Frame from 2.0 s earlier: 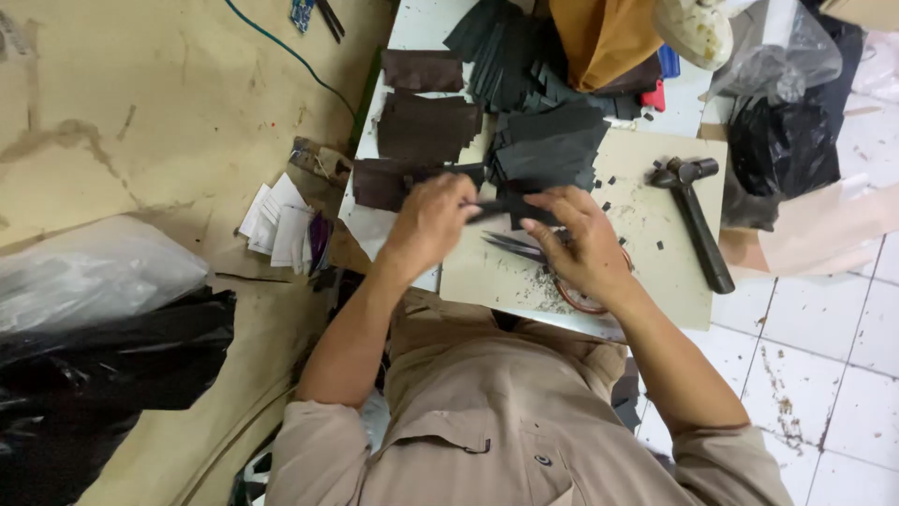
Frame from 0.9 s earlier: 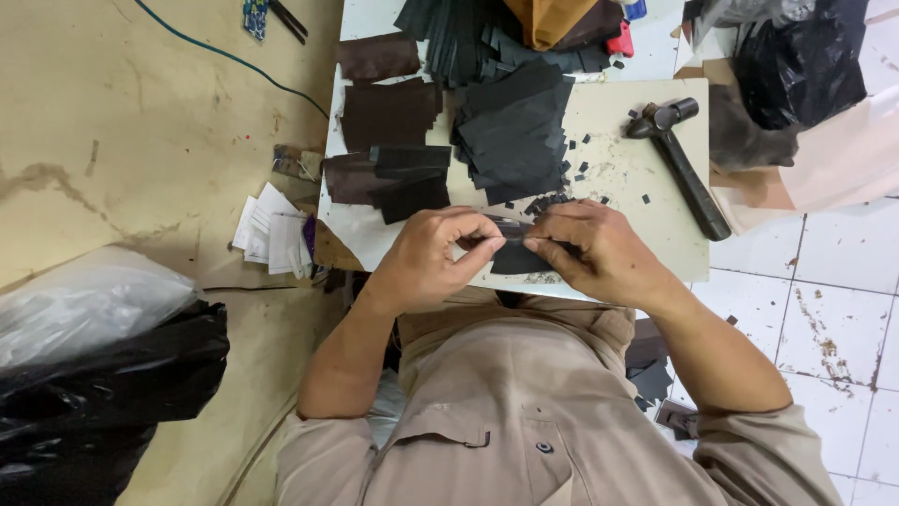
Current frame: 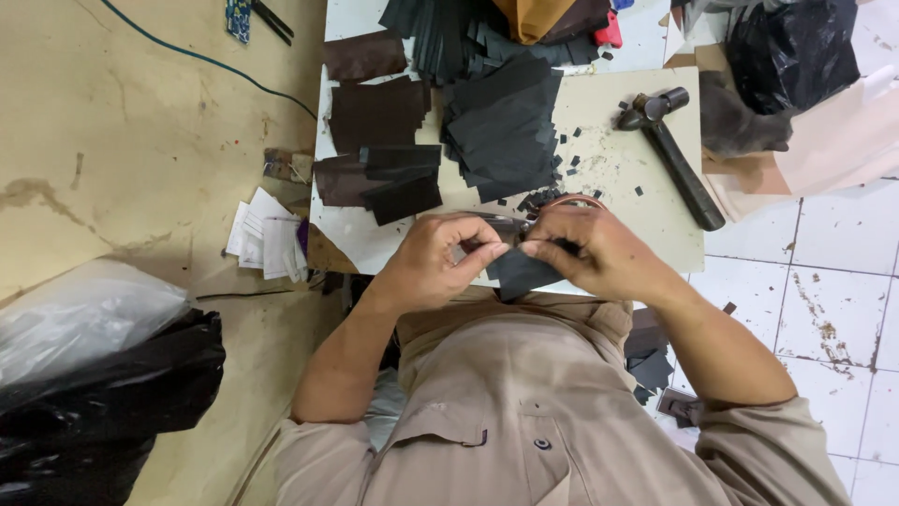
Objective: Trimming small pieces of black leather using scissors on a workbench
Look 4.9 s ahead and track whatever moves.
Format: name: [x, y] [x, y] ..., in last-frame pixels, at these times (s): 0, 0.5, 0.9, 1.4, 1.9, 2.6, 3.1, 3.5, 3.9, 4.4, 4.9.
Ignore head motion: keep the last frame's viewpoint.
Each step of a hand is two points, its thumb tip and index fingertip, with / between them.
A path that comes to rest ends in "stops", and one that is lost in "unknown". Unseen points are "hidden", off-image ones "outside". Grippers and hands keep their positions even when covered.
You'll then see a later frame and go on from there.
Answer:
large scissors with red-brown handles: [523, 228] [523, 228] [523, 228] [523, 228] [523, 228] [554, 242] [565, 277] [551, 301] [541, 296] [538, 297] [537, 287]
black leather rectangle: [524, 271] [536, 267] [533, 275] [529, 258] [527, 248] [520, 222] [518, 204] [540, 203] [543, 206] [540, 202] [527, 205]
left hand: [501, 246]/[498, 253] [503, 246]/[498, 254] [529, 251]/[528, 254] [508, 249]/[509, 241] [480, 251]/[491, 229] [463, 228]/[468, 212] [461, 214]/[464, 197] [479, 213]/[482, 197] [483, 215]/[486, 198] [476, 218]/[482, 201] [473, 212]/[481, 199]
right hand: [529, 249]/[526, 253] [558, 240]/[562, 246] [551, 251]/[549, 254] [556, 232]/[553, 234] [572, 209]/[549, 207] [566, 243]/[570, 225] [595, 318]/[576, 287] [574, 321]/[531, 320] [565, 301]/[514, 307] [566, 297]/[513, 306] [552, 287]/[518, 306]

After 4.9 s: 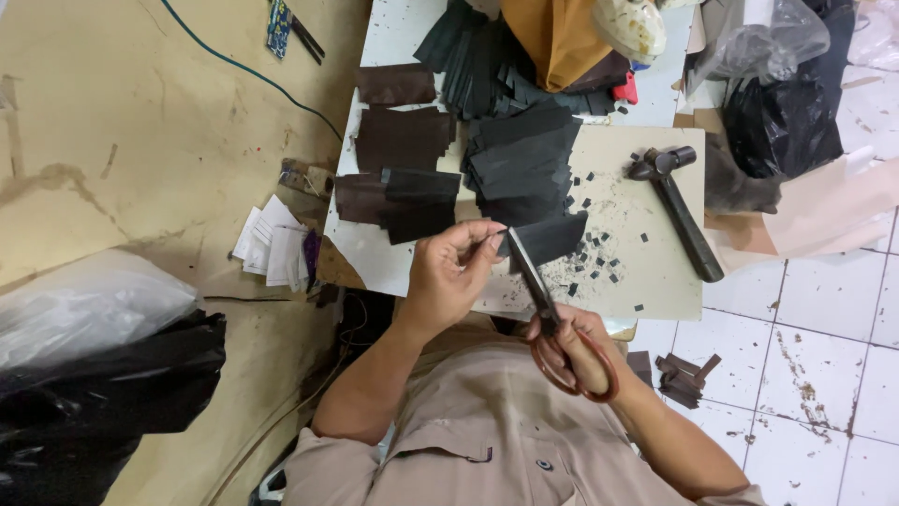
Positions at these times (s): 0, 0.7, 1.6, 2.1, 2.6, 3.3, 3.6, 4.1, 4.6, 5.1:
large scissors with red-brown handles: [548, 318] [598, 253] [597, 341] [606, 337] [601, 329] [615, 315] [596, 301] [583, 291] [576, 281] [589, 279]
black leather rectangle: [548, 239] [543, 314] [582, 316] [582, 314] [554, 315] [528, 142] hidden hidden hidden hidden
black leather rectangle: [420, 221] [420, 221] [420, 221] [420, 221] [420, 221] [420, 221] [436, 217] [451, 228] [531, 298] [544, 301]
left hand: [496, 240]/[504, 228] [541, 286]/[543, 262] [575, 287]/[581, 267] [578, 292]/[585, 263] [551, 283]/[546, 281] [592, 194]/[581, 147] [439, 213]/[432, 200] [450, 233]/[448, 217] [538, 286]/[536, 282] [544, 282]/[544, 286]
right hand: [564, 319]/[527, 335] [557, 274]/[570, 255] [582, 341]/[582, 347] [587, 330]/[583, 344] [575, 331]/[572, 336] [592, 317]/[582, 323] [574, 305]/[569, 314] [555, 298]/[556, 302] [542, 282]/[544, 282] [557, 283]/[559, 279]

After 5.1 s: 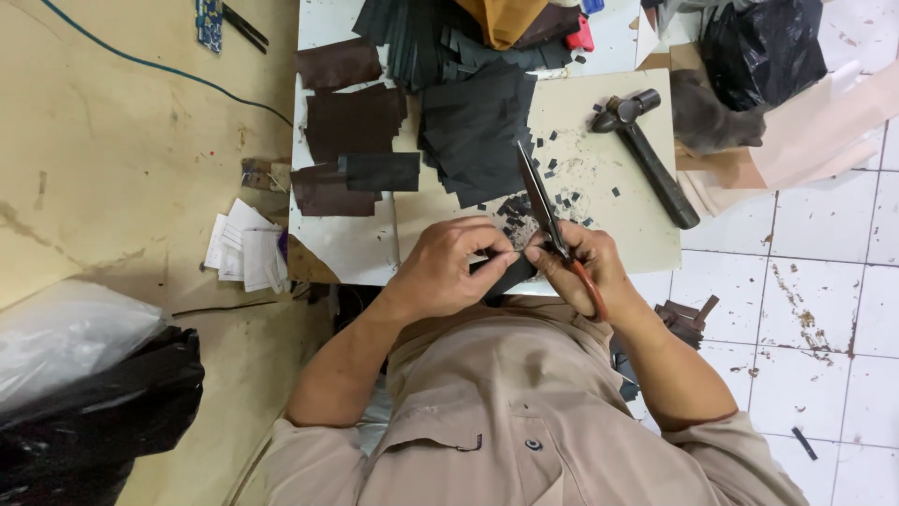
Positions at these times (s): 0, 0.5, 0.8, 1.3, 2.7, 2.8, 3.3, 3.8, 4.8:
large scissors with red-brown handles: [558, 245] [585, 227] [587, 228] [552, 309] [551, 249] [546, 251] [560, 293] [562, 310] [555, 282]
black leather rectangle: [510, 274] [520, 260] [522, 259] [539, 233] [510, 279] [514, 284] [527, 297] [530, 293] [516, 304]
left hand: [510, 255]/[511, 259] [477, 260]/[487, 242] [474, 256]/[484, 238] [482, 248]/[487, 226] [497, 252]/[507, 221] [501, 252]/[514, 216] [511, 263]/[514, 238] [513, 267]/[516, 241] [532, 274]/[532, 270]
right hand: [528, 253]/[529, 248] [560, 230]/[559, 235] [561, 234]/[561, 235] [576, 326]/[522, 327] [513, 259]/[526, 235] [514, 255]/[522, 236] [546, 310]/[551, 304] [547, 316]/[552, 321] [529, 288]/[536, 297]

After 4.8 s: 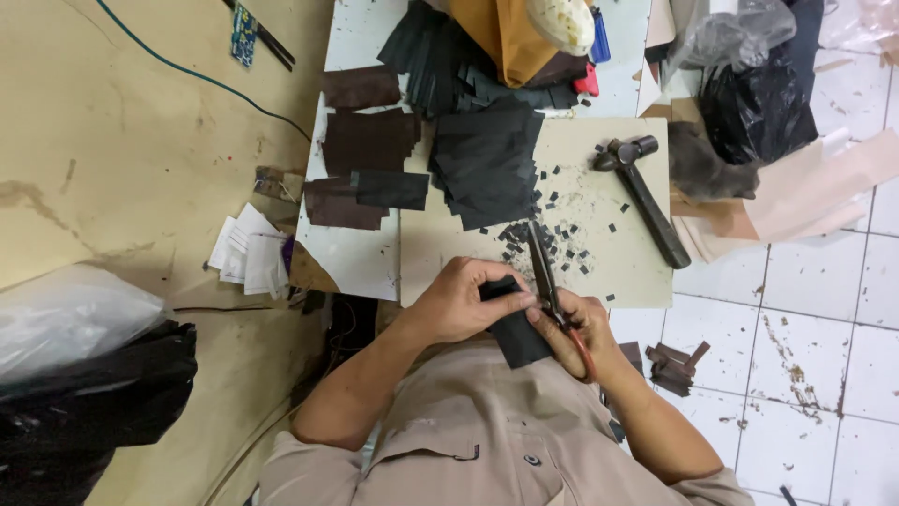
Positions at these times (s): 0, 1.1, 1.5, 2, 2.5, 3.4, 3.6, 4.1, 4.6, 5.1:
large scissors with red-brown handles: [553, 308] [591, 294] [576, 290] [569, 280] [594, 253] [623, 250] [641, 243] [534, 346] [536, 338] [572, 299]
black leather rectangle: [515, 323] [516, 117] hidden hidden hidden hidden hidden hidden hidden hidden
black leather rectangle: [391, 190] [391, 190] [403, 189] [429, 202] [521, 279] [546, 278] [551, 271] [557, 251] [554, 250] [523, 270]
left hand: [533, 296]/[533, 293] [545, 139]/[507, 83] [407, 179]/[407, 171] [428, 197]/[419, 195] [480, 267]/[491, 245] [490, 268]/[501, 252] [496, 263]/[501, 247] [491, 259]/[496, 244] [489, 260]/[496, 246] [488, 251]/[494, 231]
right hand: [528, 311]/[534, 320] [564, 298]/[563, 301] [550, 294]/[551, 300] [543, 280]/[545, 286] [562, 249]/[560, 258] [594, 252]/[592, 260] [602, 246]/[601, 259] [558, 354]/[510, 361] [559, 341]/[508, 356] [528, 313]/[540, 293]

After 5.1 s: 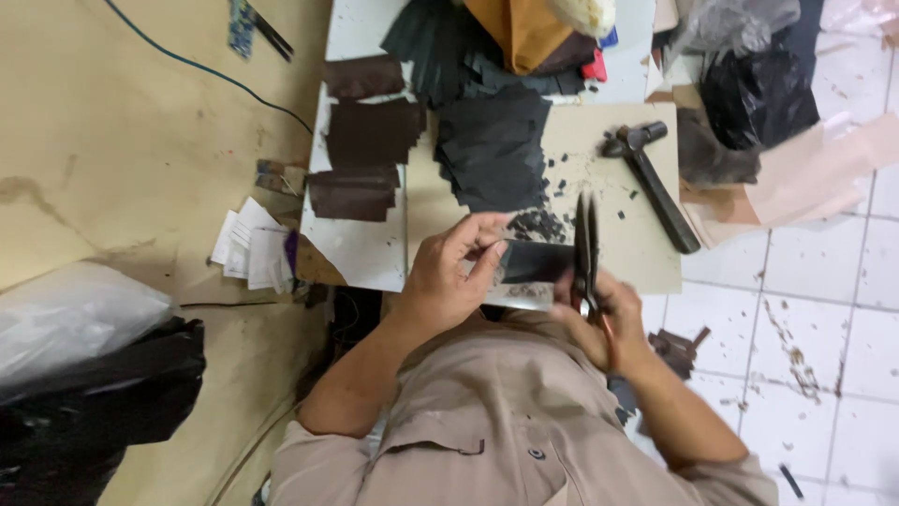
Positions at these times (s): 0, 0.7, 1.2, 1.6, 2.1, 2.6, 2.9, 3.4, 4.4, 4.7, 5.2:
large scissors with red-brown handles: [584, 290] [568, 290] [564, 322] [560, 327] [601, 246] [602, 198] [599, 190] stops
black leather rectangle: [538, 261] [531, 304] [540, 307] [538, 305] [493, 252] [488, 112] hidden hidden hidden hidden hidden
stack of brown leather pieces: [351, 194] [351, 194] [351, 194] [351, 194] [351, 194] [351, 194] [351, 194] [351, 194] [357, 201] [361, 206] [358, 230]
left hand: [501, 243]/[507, 222] [519, 273]/[518, 249] [529, 278]/[529, 254] [529, 281]/[530, 256] [498, 238]/[497, 221] [525, 148]/[524, 113] [488, 203]/[475, 182] [455, 209]/[442, 191] [352, 214]/[339, 180] [360, 225]/[350, 194] [368, 237]/[352, 208]
right hand: [540, 305]/[552, 284] [546, 303]/[544, 296] [550, 326]/[555, 330] [542, 329]/[551, 333] [586, 269]/[604, 239] [596, 227]/[610, 191] [593, 217]/[608, 185] [597, 214]/[608, 180] [600, 213]/[610, 183] [599, 214]/[611, 185] [596, 214]/[604, 183]

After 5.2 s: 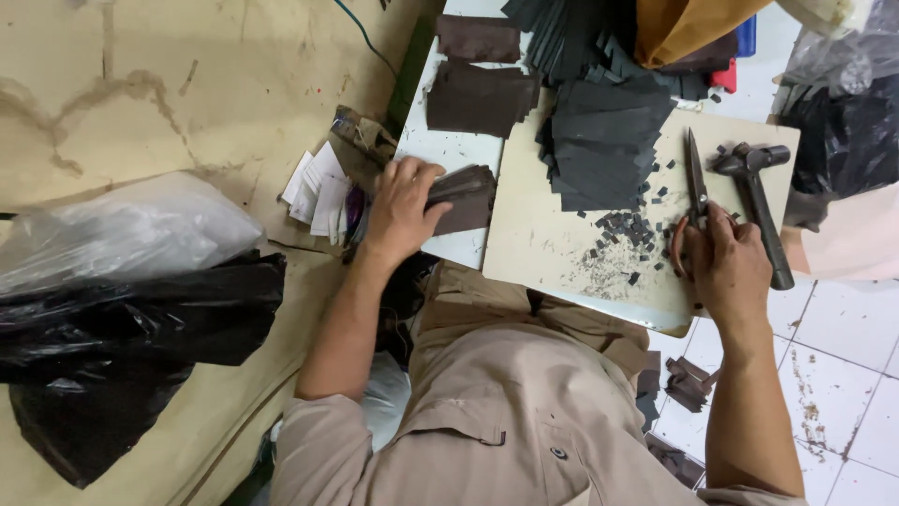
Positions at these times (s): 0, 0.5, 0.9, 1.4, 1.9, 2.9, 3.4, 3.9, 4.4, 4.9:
large scissors with red-brown handles: [700, 208] [714, 216] [678, 261] [672, 247] [700, 239] [752, 232] [621, 337] [620, 330] [626, 317] [674, 270]
brown leather rectangle: hidden [470, 182] [493, 222] [594, 272] [616, 270] [646, 252] [632, 231] [641, 229] [608, 244] [623, 271]
left hand: [449, 208]/[441, 175] [462, 207]/[456, 192] [487, 222]/[482, 216] [549, 259]/[558, 238] [572, 257]/[580, 237] [586, 248]/[593, 229] [590, 239]/[593, 224] [592, 238]/[599, 228] [591, 230]/[599, 223] [627, 288]/[640, 235]
right hand: [693, 231]/[707, 201] [691, 234]/[706, 210] [641, 274]/[665, 248] [629, 258]/[654, 234] [655, 249]/[682, 225] [695, 234]/[737, 211] [658, 349]/[588, 352] [656, 342]/[586, 342] [639, 324]/[596, 327] [629, 265]/[651, 252]

